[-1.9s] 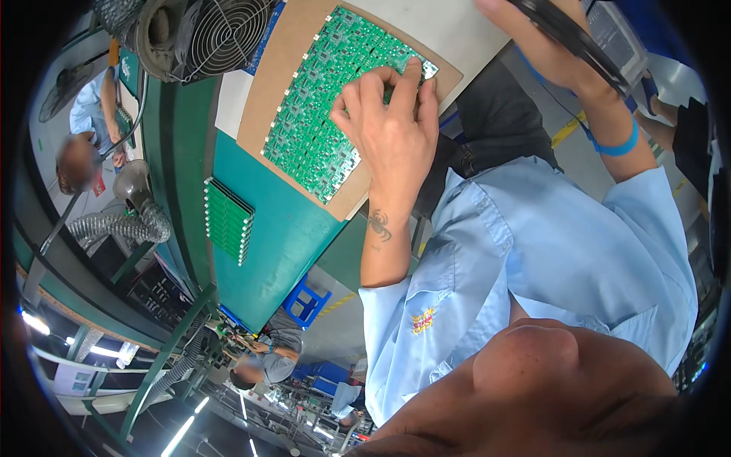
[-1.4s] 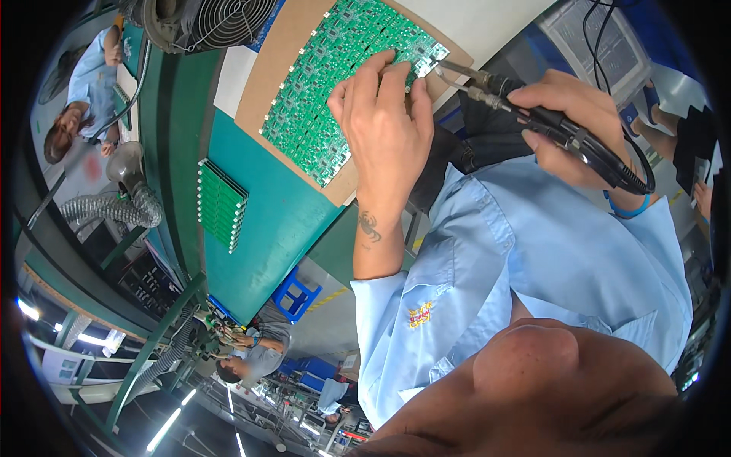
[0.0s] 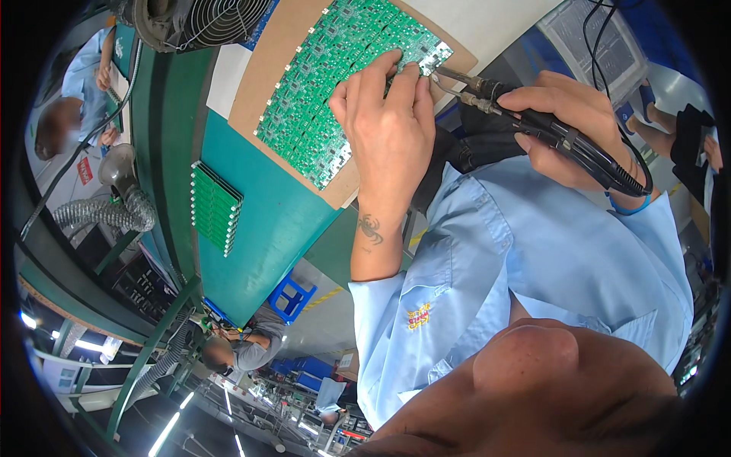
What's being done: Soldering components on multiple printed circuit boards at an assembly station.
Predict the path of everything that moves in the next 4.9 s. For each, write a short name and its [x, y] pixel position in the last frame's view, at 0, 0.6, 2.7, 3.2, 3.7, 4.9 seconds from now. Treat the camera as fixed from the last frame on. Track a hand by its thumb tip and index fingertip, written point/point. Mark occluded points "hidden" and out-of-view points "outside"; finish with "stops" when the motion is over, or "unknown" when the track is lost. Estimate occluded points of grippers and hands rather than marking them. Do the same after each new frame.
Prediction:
black soldering iron with solder feeder: hidden [554, 120] [527, 142] [534, 139] [528, 141] [584, 32]

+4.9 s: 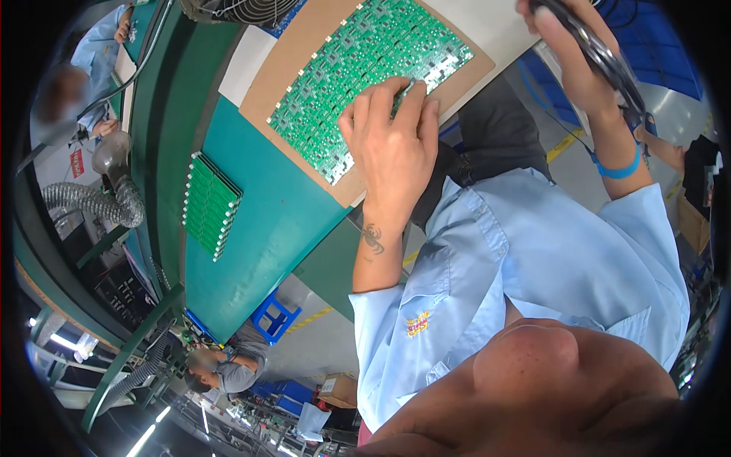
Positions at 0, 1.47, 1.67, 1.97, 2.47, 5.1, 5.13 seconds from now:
black soldering iron with solder feeder: [585, 43] [521, 148] [521, 148] [522, 148] [524, 151] [511, 158] [511, 157]
left hand: [427, 108]/[421, 94] [415, 112]/[411, 98] [415, 113]/[411, 97] [416, 112]/[412, 98] [416, 112]/[412, 98] [400, 121]/[396, 112] [400, 123]/[395, 112]
right hand: [535, 30]/outside [513, 161]/[489, 130] [513, 160]/[488, 128] [516, 161]/[489, 129] [518, 167]/[496, 132] [501, 172]/[478, 139] [503, 168]/[481, 134]

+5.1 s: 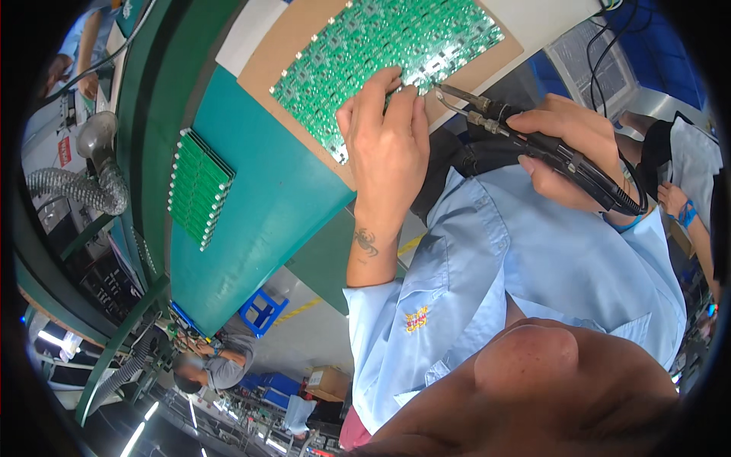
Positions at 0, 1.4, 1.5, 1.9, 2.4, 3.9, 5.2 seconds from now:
black soldering iron with solder feeder: [544, 146] outside outside outside outside outside outside
right hand: [534, 157]/[516, 118] outside outside outside outside outside outside

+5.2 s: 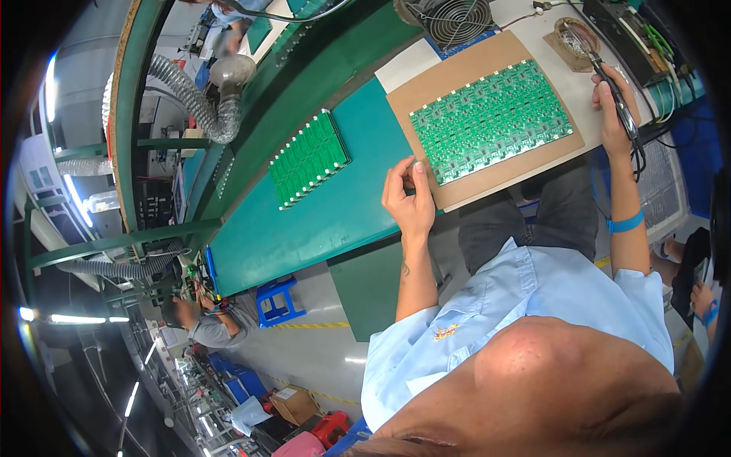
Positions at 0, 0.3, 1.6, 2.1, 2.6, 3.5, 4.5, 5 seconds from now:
left hand: [419, 165]/[413, 159] [419, 167]/[413, 160] [422, 168]/[416, 161] [421, 168]/[414, 161] [500, 177]/[491, 135] [401, 165]/[392, 152] [403, 163]/[392, 152] unknown

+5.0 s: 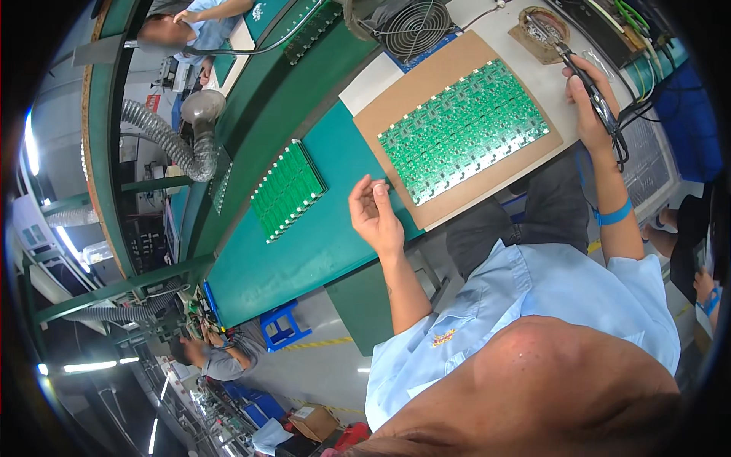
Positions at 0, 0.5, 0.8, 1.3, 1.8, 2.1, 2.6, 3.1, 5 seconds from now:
black soldering iron with solder feeder: [588, 87] [589, 86] [590, 84] [594, 85] [595, 96] [599, 101] [597, 170] [558, 225] hidden
right hand: [572, 80]/[571, 57] [573, 80]/[571, 57] [576, 79]/[573, 57] [578, 75]/[576, 54] [567, 77]/[565, 60] [567, 82]/[563, 66] [580, 161]/[580, 135] [550, 237]/[541, 207] unknown

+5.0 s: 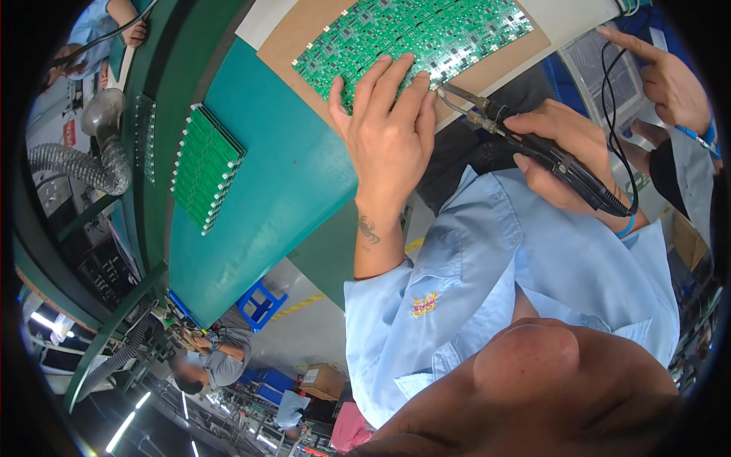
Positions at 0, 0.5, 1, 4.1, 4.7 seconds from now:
black soldering iron with solder feeder: hidden hidden hidden [532, 161] [588, 4]

